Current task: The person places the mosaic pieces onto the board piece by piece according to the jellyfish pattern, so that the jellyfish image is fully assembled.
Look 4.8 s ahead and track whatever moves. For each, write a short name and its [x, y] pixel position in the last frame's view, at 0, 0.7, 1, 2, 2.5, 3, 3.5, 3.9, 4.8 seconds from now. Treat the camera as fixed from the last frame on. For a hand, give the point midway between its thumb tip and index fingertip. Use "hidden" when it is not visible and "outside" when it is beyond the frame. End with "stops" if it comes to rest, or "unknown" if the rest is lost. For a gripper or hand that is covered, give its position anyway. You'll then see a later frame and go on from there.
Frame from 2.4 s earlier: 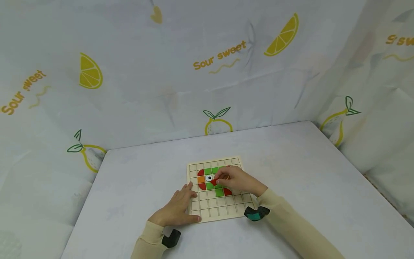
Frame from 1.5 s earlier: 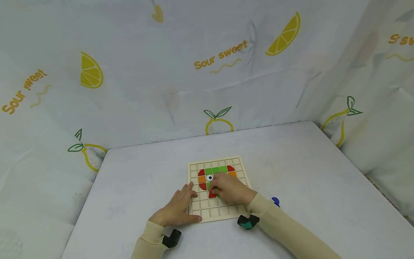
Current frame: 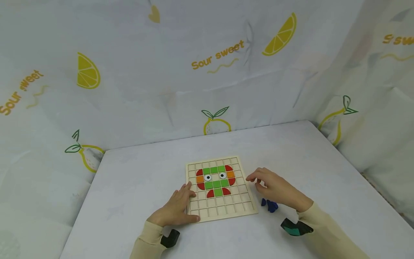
blue half-circle mosaic piece: hidden [273, 199] [273, 199] [269, 194] [239, 177] [233, 187] [228, 199] stops
right hand: [256, 184] [275, 190] [279, 198] [276, 195] [246, 179] [237, 188] [233, 198] [233, 199] [254, 194]

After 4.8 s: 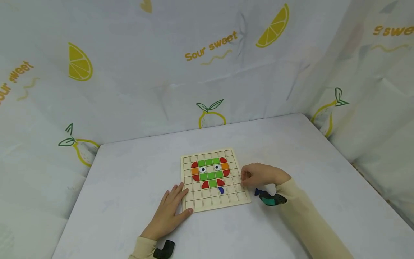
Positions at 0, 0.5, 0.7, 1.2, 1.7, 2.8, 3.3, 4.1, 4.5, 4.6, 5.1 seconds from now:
blue half-circle mosaic piece: [256, 192] [256, 192] [258, 191] [247, 175] [246, 175] [226, 197] stops
blue half-circle mosaic piece: hidden hidden hidden hidden hidden hidden hidden [263, 193] [263, 194] [263, 194] [251, 178]
right hand: [248, 185] [261, 187] [263, 188] [254, 179] [250, 178] [231, 196] [229, 200] [247, 191] [266, 189] [266, 190] [259, 177]

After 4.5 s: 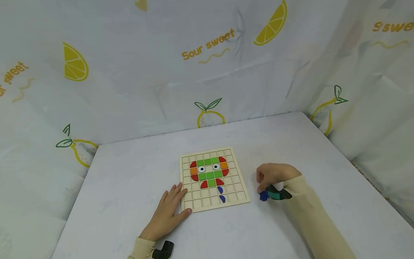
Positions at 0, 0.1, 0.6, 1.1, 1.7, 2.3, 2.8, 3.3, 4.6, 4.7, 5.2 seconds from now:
blue half-circle mosaic piece: [262, 194] [262, 193] [250, 177] [248, 173] [230, 171] [214, 187] [213, 190] stops
right hand: [265, 188] [265, 189] [258, 177] [253, 177] [234, 175] [219, 190] [217, 193] [216, 193] [263, 178] [267, 184] [272, 196]

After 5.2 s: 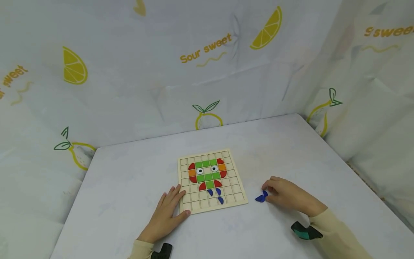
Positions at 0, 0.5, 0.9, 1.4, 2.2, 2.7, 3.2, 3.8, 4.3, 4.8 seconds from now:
blue half-circle mosaic piece: [265, 193] [261, 187] [246, 179] [224, 182] [213, 196] [213, 201] stops
right hand: [269, 197] [266, 190] [251, 182] [228, 185] [217, 200] [216, 204] [217, 204] [217, 203] [228, 186] [249, 184]

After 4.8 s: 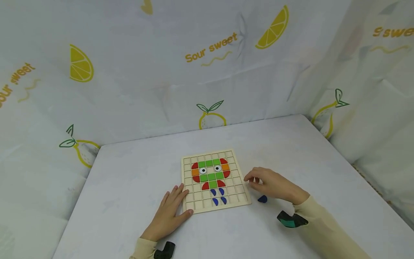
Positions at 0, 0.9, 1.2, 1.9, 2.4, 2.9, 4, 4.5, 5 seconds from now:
blue half-circle mosaic piece: [262, 200] [261, 198] [258, 194] [239, 171] [227, 164] [214, 167] [206, 183] [206, 192] [206, 195]
right hand: [253, 185] [263, 203] [261, 198] [246, 174] [232, 167] [219, 168] [211, 185] [211, 192] [211, 195]

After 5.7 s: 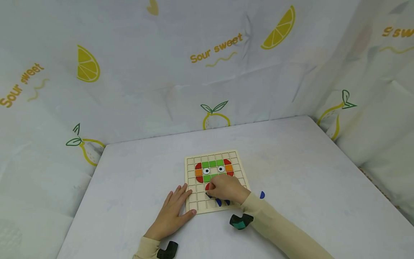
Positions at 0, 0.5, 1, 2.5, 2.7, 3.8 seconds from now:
right hand: [214, 195] [213, 184] [215, 178] [248, 180] [254, 182] [265, 196]

